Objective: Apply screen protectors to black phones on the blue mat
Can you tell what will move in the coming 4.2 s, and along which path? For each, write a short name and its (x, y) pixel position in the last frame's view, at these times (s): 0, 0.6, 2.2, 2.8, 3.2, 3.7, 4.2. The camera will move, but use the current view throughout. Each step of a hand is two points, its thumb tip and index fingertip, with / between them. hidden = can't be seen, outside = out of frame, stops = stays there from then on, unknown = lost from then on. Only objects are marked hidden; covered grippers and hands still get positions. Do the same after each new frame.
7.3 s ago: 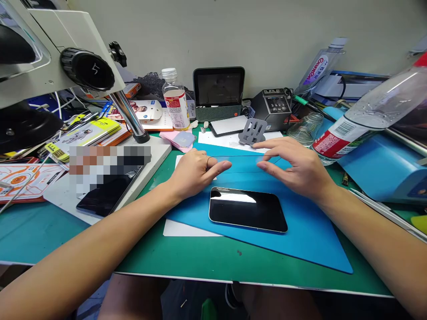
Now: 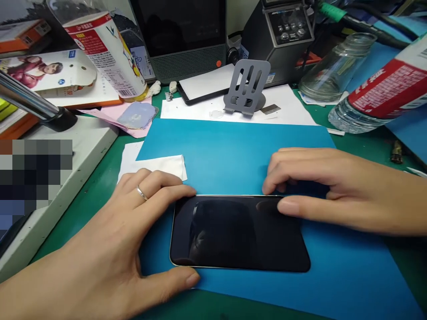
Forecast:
right hand: (277, 204)/(273, 204) (281, 196)/(271, 202) (273, 200)/(270, 201) (275, 165)/(276, 173) (272, 159)/(272, 169) (276, 179)/(272, 180) (282, 198)/(272, 202)

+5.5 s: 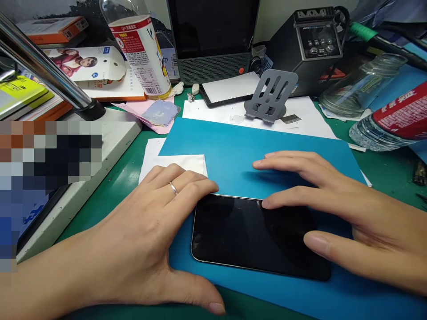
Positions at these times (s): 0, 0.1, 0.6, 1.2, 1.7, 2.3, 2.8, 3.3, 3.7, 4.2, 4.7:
left hand: (222, 310)/(221, 194) (221, 307)/(222, 191) (226, 312)/(227, 190) (215, 255)/(218, 183) (181, 191)/(203, 179) (177, 187)/(189, 187) (219, 183)/(223, 188) (206, 205)/(231, 202) (202, 237)/(235, 245) (200, 266)/(244, 251) (197, 263)/(230, 254)
right hand: (300, 238)/(266, 208) (298, 239)/(265, 208) (290, 251)/(253, 203) (335, 309)/(247, 193) unknown

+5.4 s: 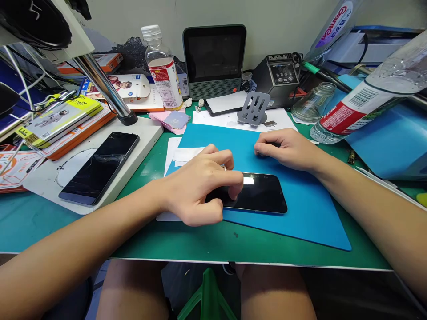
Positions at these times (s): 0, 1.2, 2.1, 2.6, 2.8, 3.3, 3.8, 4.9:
left hand: (213, 203)/(230, 201) (214, 201)/(232, 199) (222, 199)/(230, 205) (220, 193)/(235, 183) (216, 195)/(234, 176) (223, 191)/(234, 173) (221, 193)/(235, 174) (235, 200)/(240, 175)

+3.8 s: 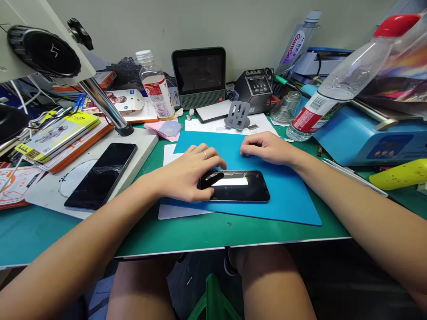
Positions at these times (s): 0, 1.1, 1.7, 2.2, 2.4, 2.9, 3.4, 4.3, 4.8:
white wiping cloth: (175, 157) (175, 157) (175, 157) (175, 157) (192, 159) (198, 155) (224, 191) (263, 207) (268, 208)
left hand: (214, 189)/(225, 171) (226, 193)/(229, 172) (227, 193)/(228, 172) (205, 163)/(205, 155) (194, 159)/(194, 154) (201, 141)/(199, 146) (244, 214)/(227, 174) (297, 243)/(260, 189) (288, 236)/(264, 194)

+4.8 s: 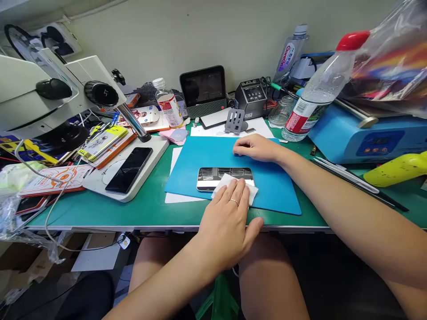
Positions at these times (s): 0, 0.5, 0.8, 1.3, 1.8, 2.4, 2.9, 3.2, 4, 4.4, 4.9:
white wiping cloth: (235, 188) (210, 184) (208, 182) (210, 180) (248, 182) (230, 178) (201, 183) (226, 178) (241, 178) (202, 182) (233, 183)
left hand: (262, 217)/(249, 186) (238, 201)/(224, 176) (242, 195)/(221, 172) (238, 196)/(222, 172) (284, 203)/(258, 174) (262, 191)/(238, 168) (224, 195)/(209, 172) (259, 187)/(232, 166) (281, 195)/(249, 169) (227, 195)/(211, 172) (270, 209)/(245, 178)

